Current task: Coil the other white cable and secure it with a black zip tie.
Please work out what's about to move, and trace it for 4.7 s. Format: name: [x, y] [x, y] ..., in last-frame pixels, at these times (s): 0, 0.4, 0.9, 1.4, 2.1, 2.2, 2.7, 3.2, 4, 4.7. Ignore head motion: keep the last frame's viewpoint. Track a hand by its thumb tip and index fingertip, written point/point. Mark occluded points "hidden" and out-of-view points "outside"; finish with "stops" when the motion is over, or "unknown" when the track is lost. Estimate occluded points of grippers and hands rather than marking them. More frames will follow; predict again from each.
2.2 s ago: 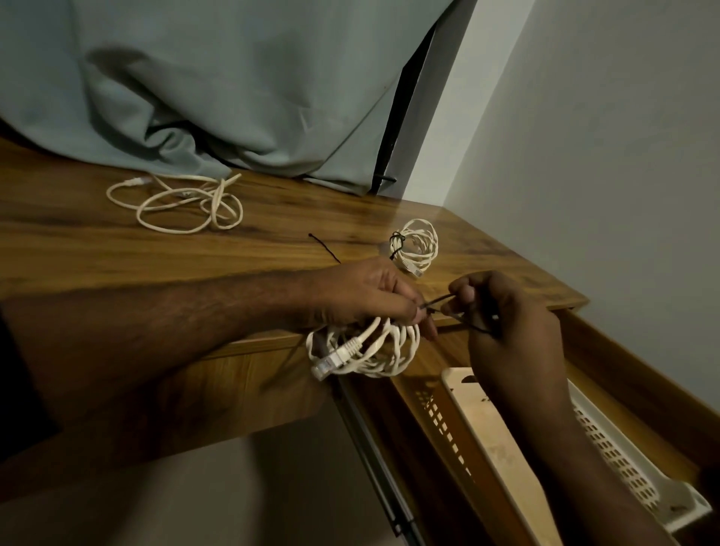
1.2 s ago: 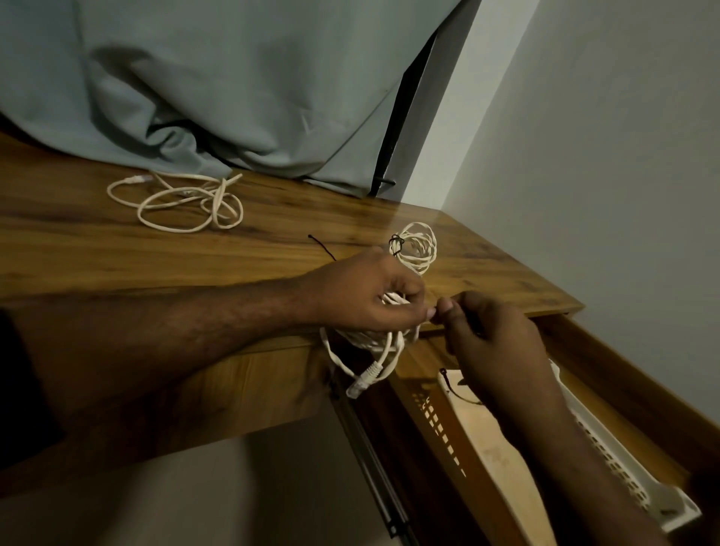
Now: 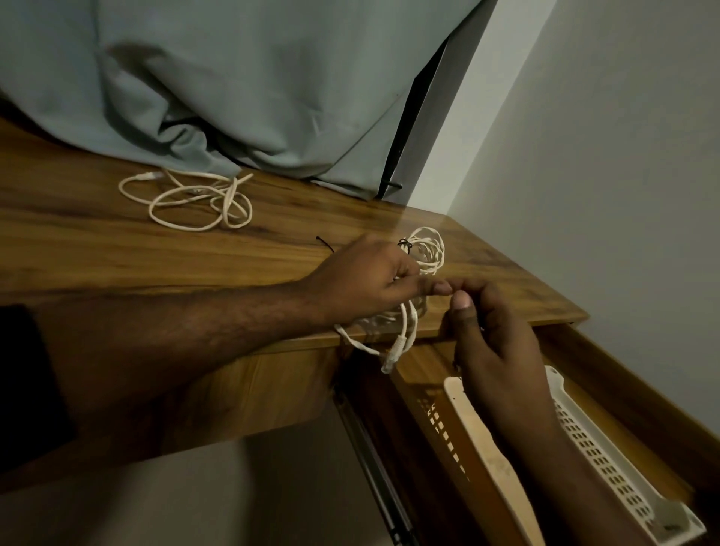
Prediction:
coiled white ethernet cable: [382, 322] [368, 292] [382, 318] [377, 316] [399, 335] [396, 333] [391, 328] [387, 323] [380, 336] [385, 338]
black zip tie: [448, 293] [408, 278] [448, 280] [422, 289] [470, 295] [472, 298] [456, 289] [459, 294] [429, 298] [416, 324]
left hand: [446, 282]/[393, 299] [415, 233]/[366, 268] [443, 255]/[414, 284] [435, 261]/[386, 288] [449, 280]/[401, 311] [448, 283]/[399, 313] [442, 279]/[391, 300] [435, 276]/[389, 305] [447, 297]/[435, 308] [450, 303]/[433, 327]
right hand: [458, 294]/[439, 289] [425, 305]/[405, 286] [402, 324]/[401, 320] [386, 337]/[382, 339] [415, 321]/[446, 313] [411, 321]/[437, 305] [421, 312]/[414, 282] [546, 275]/[547, 247] [458, 291]/[434, 273] [412, 334]/[427, 311]

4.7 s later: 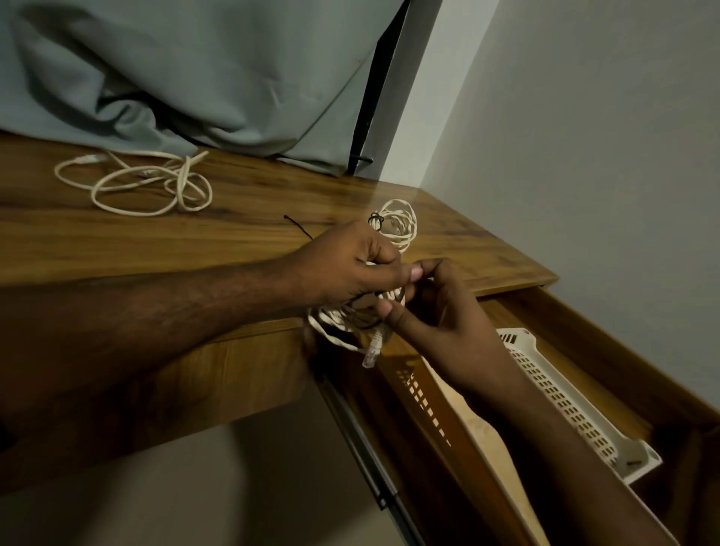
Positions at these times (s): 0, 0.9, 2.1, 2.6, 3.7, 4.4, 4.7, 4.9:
coiled white ethernet cable: [358, 312] [364, 313] [360, 298] [357, 315] [355, 305] [379, 310] [373, 316] [374, 317]
black zip tie: [388, 295] [386, 301] [389, 273] [394, 293] hidden [416, 271] [417, 282] [417, 289]
left hand: [421, 272]/[405, 297] [420, 272]/[384, 296] [407, 239]/[391, 269] [418, 264]/[381, 292] [415, 253]/[384, 282] [425, 281]/[411, 270] [421, 281]/[404, 268] [416, 284]/[408, 273]
right hand: [384, 305]/[399, 281] [370, 312]/[366, 298] [458, 251]/[428, 244] [374, 303]/[394, 276] [392, 290]/[373, 283] [428, 273]/[431, 250] [424, 276]/[429, 263] [432, 272]/[429, 264]

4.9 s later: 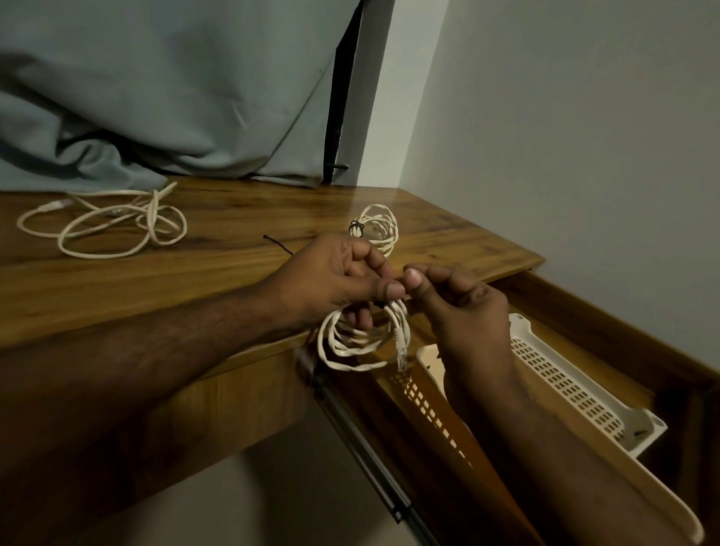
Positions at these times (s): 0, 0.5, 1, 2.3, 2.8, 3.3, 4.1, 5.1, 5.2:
coiled white ethernet cable: [363, 329] [364, 329] [361, 332] [372, 334] [367, 332] [375, 339] [373, 345] [371, 341] [370, 339]
black zip tie: [403, 295] [387, 287] [376, 295] [387, 296] [384, 296] [387, 302] [387, 308] [385, 304] [383, 302]
left hand: [401, 291]/[392, 280] [398, 283]/[391, 263] [385, 284]/[389, 276] [393, 273]/[395, 275] [390, 274]/[389, 280] [390, 282]/[384, 289] [391, 289]/[389, 294] [394, 283]/[385, 290] [391, 280]/[384, 287]
right hand: [415, 277]/[412, 268] [412, 275]/[411, 264] [408, 277]/[406, 271] [406, 276]/[404, 275] [404, 277]/[398, 277] [410, 276]/[404, 275] [409, 288]/[398, 296] [403, 287]/[391, 274] [403, 288]/[390, 271]

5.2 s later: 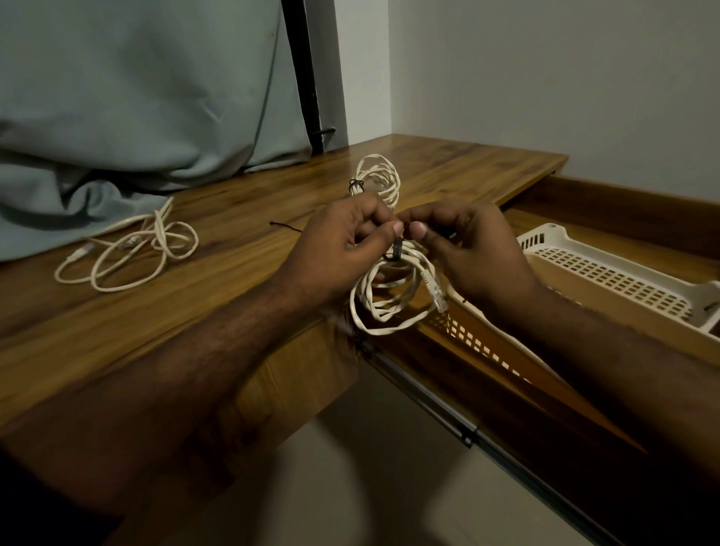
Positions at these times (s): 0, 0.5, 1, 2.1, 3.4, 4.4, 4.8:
coiled white ethernet cable: [394, 287] [395, 292] [401, 293] [400, 297] [399, 275] [390, 278] [393, 257]
black zip tie: [397, 248] [405, 255] [407, 239] [407, 252] hidden hidden [396, 220]
left hand: [398, 224]/[393, 232] [416, 230]/[415, 218] [426, 269]/[408, 229] [415, 224]/[411, 269] [399, 246]/[416, 245] [390, 243]/[400, 253] [392, 228]/[405, 201]
right hand: [413, 228]/[395, 215] [419, 221]/[410, 238] [422, 219]/[420, 219] [433, 181]/[419, 196] [404, 194]/[400, 206] [393, 236]/[396, 247] [422, 211]/[422, 211]

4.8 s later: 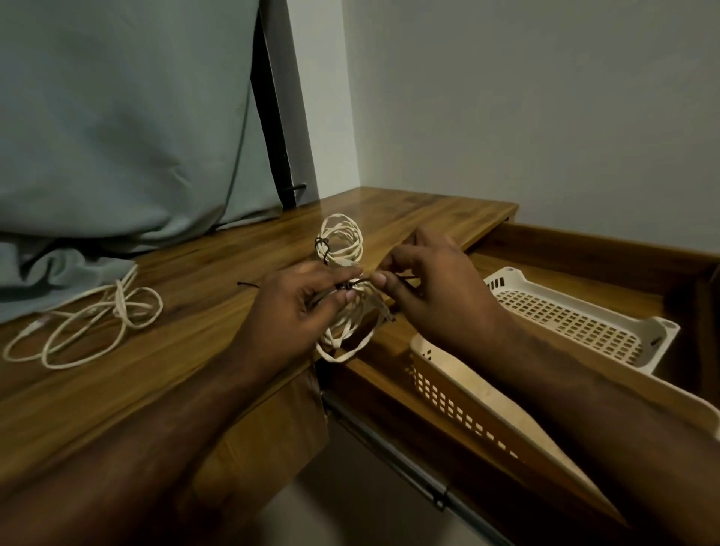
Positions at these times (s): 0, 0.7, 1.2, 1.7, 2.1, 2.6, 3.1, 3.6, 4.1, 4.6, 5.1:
coiled white ethernet cable: [351, 319] [351, 317] [342, 307] [342, 304] [343, 306] [346, 315] [344, 315] [344, 318] [348, 320] stops
left hand: [348, 291]/[359, 265] [367, 304]/[357, 285] [355, 295]/[350, 280] [359, 300]/[351, 283] [362, 304]/[350, 289] [360, 305]/[349, 293] [360, 298]/[350, 288] [354, 299]/[354, 287] [359, 297]/[352, 290] stops
right hand: [373, 275]/[375, 273] [382, 257]/[365, 271] [368, 291]/[363, 287] [365, 289]/[360, 280] [360, 289]/[356, 282] [366, 287]/[364, 280] [371, 287]/[355, 267] [361, 303]/[342, 265] [371, 291]/[348, 233] [371, 283]/[365, 264] [373, 290]/[353, 274]

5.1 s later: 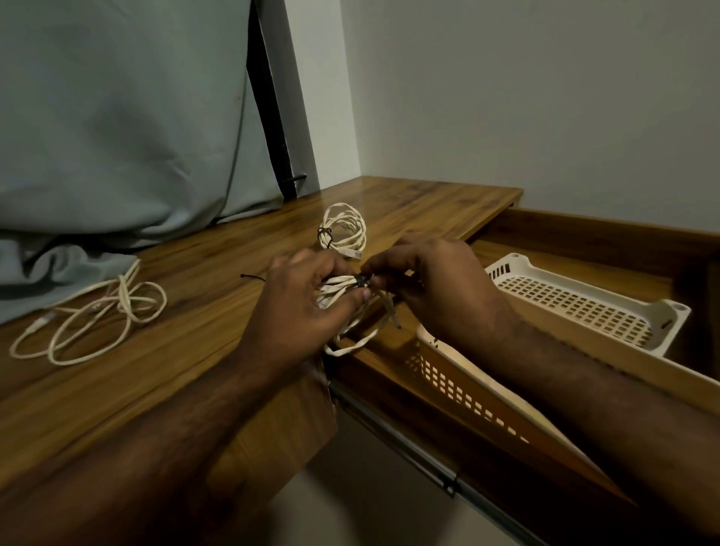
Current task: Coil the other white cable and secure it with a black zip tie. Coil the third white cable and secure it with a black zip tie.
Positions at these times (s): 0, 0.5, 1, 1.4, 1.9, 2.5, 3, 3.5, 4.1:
coiled white ethernet cable: [356, 311] [352, 296] [360, 293] [380, 268] [363, 258] [358, 253] stops
black zip tie: [362, 279] [343, 254] [351, 258] [356, 287] [363, 282] hidden hidden [342, 279] [342, 279]
left hand: [368, 290]/[358, 283] [351, 261]/[349, 265] [357, 271]/[355, 252] [332, 276]/[322, 242] [308, 271]/[307, 251] [313, 270]/[309, 254] [264, 264]/[265, 267] [145, 350]/[139, 331] [97, 340]/[100, 334]
right hand: [379, 278]/[359, 263] [370, 296]/[352, 282] [368, 299]/[360, 287] [379, 317]/[369, 276] [387, 309]/[357, 245] [362, 307]/[346, 240] [345, 341]/[332, 297] [267, 349]/[254, 332] [81, 356]/[82, 306]

